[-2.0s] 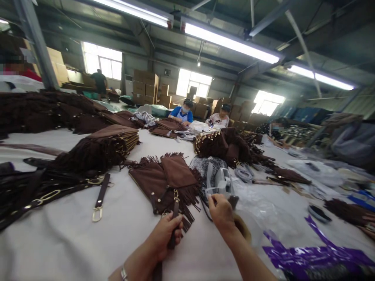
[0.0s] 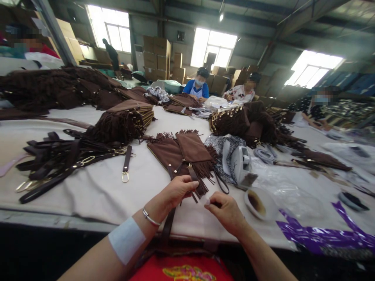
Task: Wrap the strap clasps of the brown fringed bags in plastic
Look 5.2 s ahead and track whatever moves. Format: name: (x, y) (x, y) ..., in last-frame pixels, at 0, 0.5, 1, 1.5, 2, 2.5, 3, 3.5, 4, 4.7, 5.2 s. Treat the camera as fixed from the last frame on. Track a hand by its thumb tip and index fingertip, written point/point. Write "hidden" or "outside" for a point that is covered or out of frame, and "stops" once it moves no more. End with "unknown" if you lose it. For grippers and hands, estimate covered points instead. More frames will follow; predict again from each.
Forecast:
brown fringed bag: (193, 148) (193, 148) (193, 148) (193, 148) (194, 147) (195, 152) (195, 153) (195, 155) (195, 156) stops
dark wrist strap with gold clasp: (195, 180) (195, 180) (198, 182) (199, 185) (201, 190) (206, 201) (208, 205) (211, 212) (211, 211) (210, 212) (206, 214)
long clear plastic sleeve: (209, 220) (209, 219) (208, 220) (213, 222) (218, 231) (212, 217) (212, 216) (214, 219) (201, 191) (199, 190) (198, 195)
left hand: (201, 184)/(198, 185) (200, 183)/(198, 184) (201, 188)/(201, 189) (204, 195)/(200, 197) (197, 166)/(199, 168) (200, 178)/(202, 179) (200, 180)/(201, 181) (195, 170)/(198, 173) (198, 173)/(197, 176) (193, 177)/(191, 178) unknown
right hand: (207, 204)/(211, 210) (206, 204)/(211, 209) (204, 204)/(208, 209) (202, 196)/(201, 201) (206, 197)/(207, 207) (203, 177)/(204, 189) (201, 188)/(203, 197) (202, 191)/(202, 201) (198, 180)/(198, 187) (197, 183)/(199, 190) (195, 188)/(197, 193)

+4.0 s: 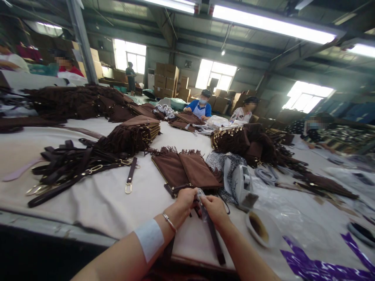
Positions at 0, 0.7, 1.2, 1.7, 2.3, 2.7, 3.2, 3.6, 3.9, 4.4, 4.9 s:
dark wrist strap with gold clasp: (212, 232) (211, 232) (207, 234) (206, 238) (203, 234) (191, 239) (184, 238) (185, 242) (184, 243) (185, 239) (187, 230)
long clear plastic sleeve: (203, 208) (201, 207) (200, 212) (204, 229) (202, 224) (191, 237) (184, 238) (185, 242) (184, 243) (185, 239) (187, 230)
right hand: (200, 196)/(200, 204) (199, 200)/(200, 207) (197, 204)/(199, 210) (206, 242)/(204, 255) (206, 248)/(204, 267) (196, 251)/(194, 273) (195, 206)/(191, 207) (192, 207)/(192, 210) (193, 207)/(192, 210) (251, 177)/(250, 175) (251, 182)/(252, 188)

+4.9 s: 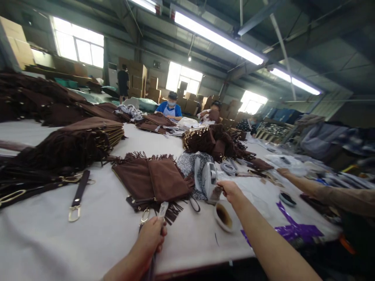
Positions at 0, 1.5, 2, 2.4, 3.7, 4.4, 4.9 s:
dark wrist strap with gold clasp: (156, 246) (156, 260) (157, 261) (157, 261) (160, 262) (180, 256) (185, 255)
long clear plastic sleeve: (156, 246) (156, 260) (157, 261) (157, 261) (160, 262) (180, 256) (185, 255)
left hand: (165, 213)/(165, 223) (166, 227)/(172, 231) (166, 229)/(166, 221) (164, 226)/(167, 231) (170, 222)/(175, 219) (169, 223)/(172, 224) (176, 230)/(175, 232)
right hand: (216, 178)/(217, 184) (168, 221)/(169, 227) (167, 222)/(169, 226) (170, 222)/(170, 231) (168, 226)/(171, 224) (176, 225)/(175, 229) (176, 228)/(175, 231)

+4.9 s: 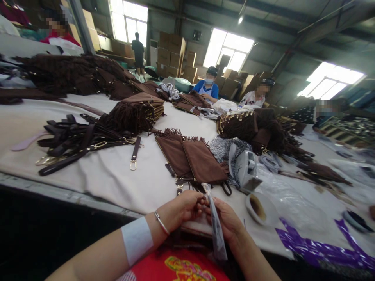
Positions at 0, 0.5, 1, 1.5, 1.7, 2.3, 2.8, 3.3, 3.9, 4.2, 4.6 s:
brown fringed bag: (203, 162) (203, 162) (203, 162) (203, 162) (203, 162) (203, 162) (204, 161) (205, 160) (209, 160) (211, 160) (213, 160)
dark wrist strap with gold clasp: (215, 222) (217, 222) (217, 222) (214, 225) (214, 226) (214, 224) (211, 230) (214, 216) (215, 223) (215, 226) (211, 217)
long clear plastic sleeve: (215, 222) (217, 222) (217, 222) (214, 225) (214, 226) (214, 224) (211, 230) (214, 216) (215, 223) (215, 226) (211, 217)
left hand: (208, 200)/(207, 201) (204, 203)/(201, 201) (207, 199)/(206, 200) (203, 199)/(203, 199) (202, 197)/(204, 199) (206, 196)/(206, 200) (203, 175)/(202, 183) (190, 179)/(191, 178) (197, 191)/(195, 194) (199, 190)/(196, 196) (200, 180)/(199, 184)
right hand: (208, 199)/(207, 200) (210, 200)/(209, 204) (208, 201)/(208, 201) (207, 201)/(209, 204) (205, 201)/(209, 204) (206, 198)/(208, 201) (202, 200)/(204, 205) (211, 203)/(211, 207) (198, 183)/(196, 194) (197, 187)/(198, 193) (200, 187)/(201, 191)

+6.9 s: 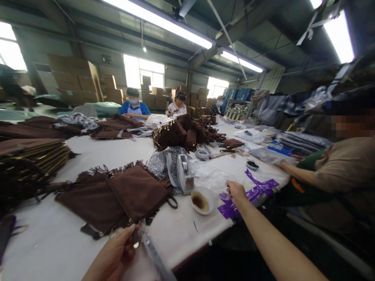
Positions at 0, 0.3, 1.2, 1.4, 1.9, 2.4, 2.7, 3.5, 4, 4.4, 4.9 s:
brown fringed bag: (137, 192) (136, 192) (125, 199) (125, 199) (124, 199) (124, 199) (124, 199) (124, 199) (125, 199) stops
small clear plastic pouch: (226, 186) (195, 202) (133, 239) (139, 234) (138, 254) (138, 258) (137, 259) (135, 259) (133, 259) (133, 256) (129, 254)
left hand: (136, 227)/(135, 229) (137, 228)/(137, 228) (131, 236)/(133, 237) (129, 238)/(130, 240) (128, 225)/(129, 231) (127, 228)/(127, 233) (126, 230)/(125, 236) (126, 231)/(125, 237) (129, 231)/(126, 240) (126, 233)/(119, 247) (124, 250)/(119, 258)
right hand: (225, 178)/(227, 184) (196, 196)/(200, 203) (136, 232)/(135, 228) (138, 222)/(141, 226) (139, 249)/(146, 254) (139, 250)/(145, 257) (138, 250)/(144, 257) (135, 253)/(142, 260) (133, 250)/(139, 259) (129, 235)/(136, 245) (129, 243)/(138, 252)

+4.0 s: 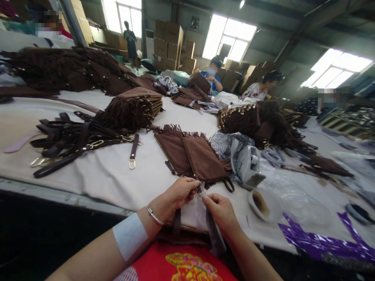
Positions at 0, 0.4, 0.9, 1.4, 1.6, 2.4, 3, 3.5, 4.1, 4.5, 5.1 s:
small clear plastic pouch: (202, 202) (201, 200) (197, 196) (191, 188) (190, 186) (193, 181) (190, 181) (190, 181) (190, 178) stops
left hand: (202, 182)/(198, 186) (200, 182)/(194, 187) (194, 191)/(191, 194) (190, 185)/(189, 189) (190, 182)/(190, 190) (193, 177)/(193, 187) (192, 181)/(190, 188) (191, 183)/(190, 187) (191, 177)/(190, 187) stops
right hand: (203, 196)/(203, 205) (199, 185)/(200, 194) (198, 190)/(201, 199) (190, 187)/(193, 193) (190, 185)/(192, 187) (205, 186)/(199, 183) (194, 178)/(192, 181) (194, 178)/(189, 181) (271, 168)/(268, 174) unknown

